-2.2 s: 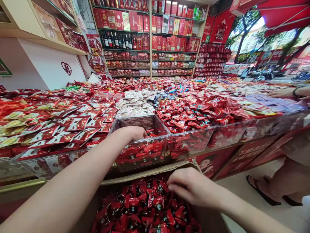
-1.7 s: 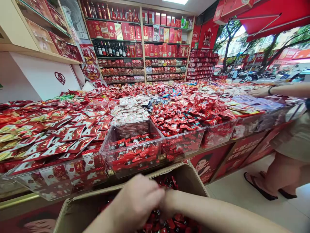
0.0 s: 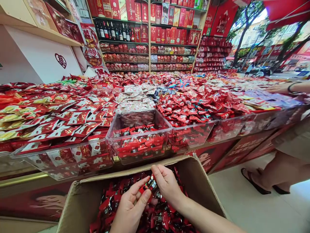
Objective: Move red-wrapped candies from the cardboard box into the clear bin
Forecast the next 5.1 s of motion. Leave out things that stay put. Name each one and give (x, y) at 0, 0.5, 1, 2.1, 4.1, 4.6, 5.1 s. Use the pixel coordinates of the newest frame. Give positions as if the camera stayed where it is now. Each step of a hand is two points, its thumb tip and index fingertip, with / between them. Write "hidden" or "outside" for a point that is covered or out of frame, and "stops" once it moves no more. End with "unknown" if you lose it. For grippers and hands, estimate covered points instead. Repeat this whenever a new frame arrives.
red-wrapped candy: (149, 186) (150, 193) (149, 184) (144, 191) hidden hidden hidden
left hand: (151, 188)/(150, 177) (151, 195)/(152, 179) (148, 189)/(148, 171) (119, 195)/(126, 178) unknown
right hand: (153, 167)/(158, 180) (148, 176)/(156, 188) (149, 170)/(154, 179) (157, 196)/(151, 195) (127, 174)/(123, 174) unknown

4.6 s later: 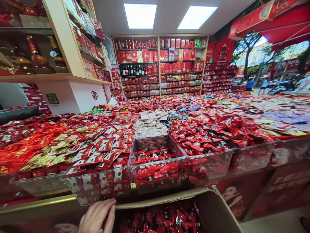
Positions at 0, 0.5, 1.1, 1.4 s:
red-wrapped candy: hidden (150, 217) (156, 217) (155, 214)

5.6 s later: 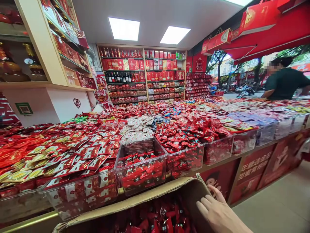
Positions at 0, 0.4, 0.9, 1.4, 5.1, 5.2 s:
cardboard box of candies: (143, 212) (143, 220) (142, 232) stops
red-wrapped candy: hidden hidden hidden hidden (139, 222) (138, 209)
right hand: (204, 208)/(204, 215) (178, 201)/(180, 206) (146, 200)/(152, 213) (145, 209)/(146, 210) outside/(139, 225) (139, 221)/(136, 210)

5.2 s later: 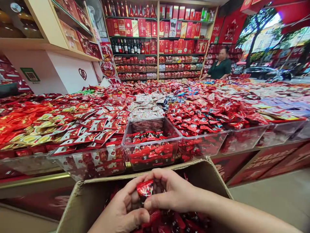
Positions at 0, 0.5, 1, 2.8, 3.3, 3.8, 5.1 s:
left hand: (150, 206)/(151, 175) (151, 195)/(142, 169) (139, 186)/(131, 172) unknown
right hand: (147, 203)/(143, 190) (152, 180)/(155, 190) (151, 183)/(156, 184) (158, 132)/(157, 132) (155, 126)/(153, 127) (155, 224)/(151, 210) (153, 194)/(157, 195)

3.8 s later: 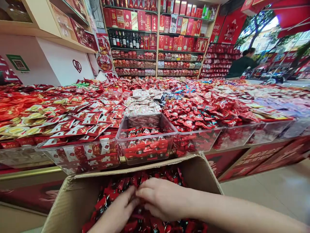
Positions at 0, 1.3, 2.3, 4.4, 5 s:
left hand: (140, 198)/(141, 200) (136, 186)/(129, 174) (120, 175)/(124, 168) (136, 183)/(134, 189) (132, 182)/(130, 194)
right hand: (146, 216)/(143, 203) (145, 187)/(149, 188) (152, 194)/(148, 196) (138, 204)/(141, 198) (133, 198)/(139, 198)

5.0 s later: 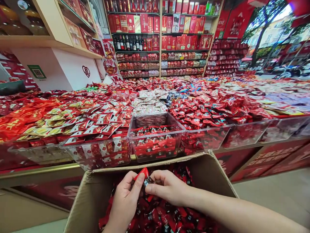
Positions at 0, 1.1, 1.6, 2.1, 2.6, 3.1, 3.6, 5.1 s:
red-wrapped candy: (146, 179) (140, 124) (141, 135) (140, 135) (139, 134) (136, 134) (136, 133) hidden
left hand: (145, 176)/(143, 187) (109, 161)/(109, 159) (109, 165)/(110, 162) (110, 165)/(111, 162) (110, 165)/(111, 162) (110, 163)/(111, 160) (110, 164)/(111, 161) (109, 166)/(111, 164)
right hand: (147, 189)/(151, 191) (146, 127)/(145, 127) (142, 138)/(146, 141) unknown

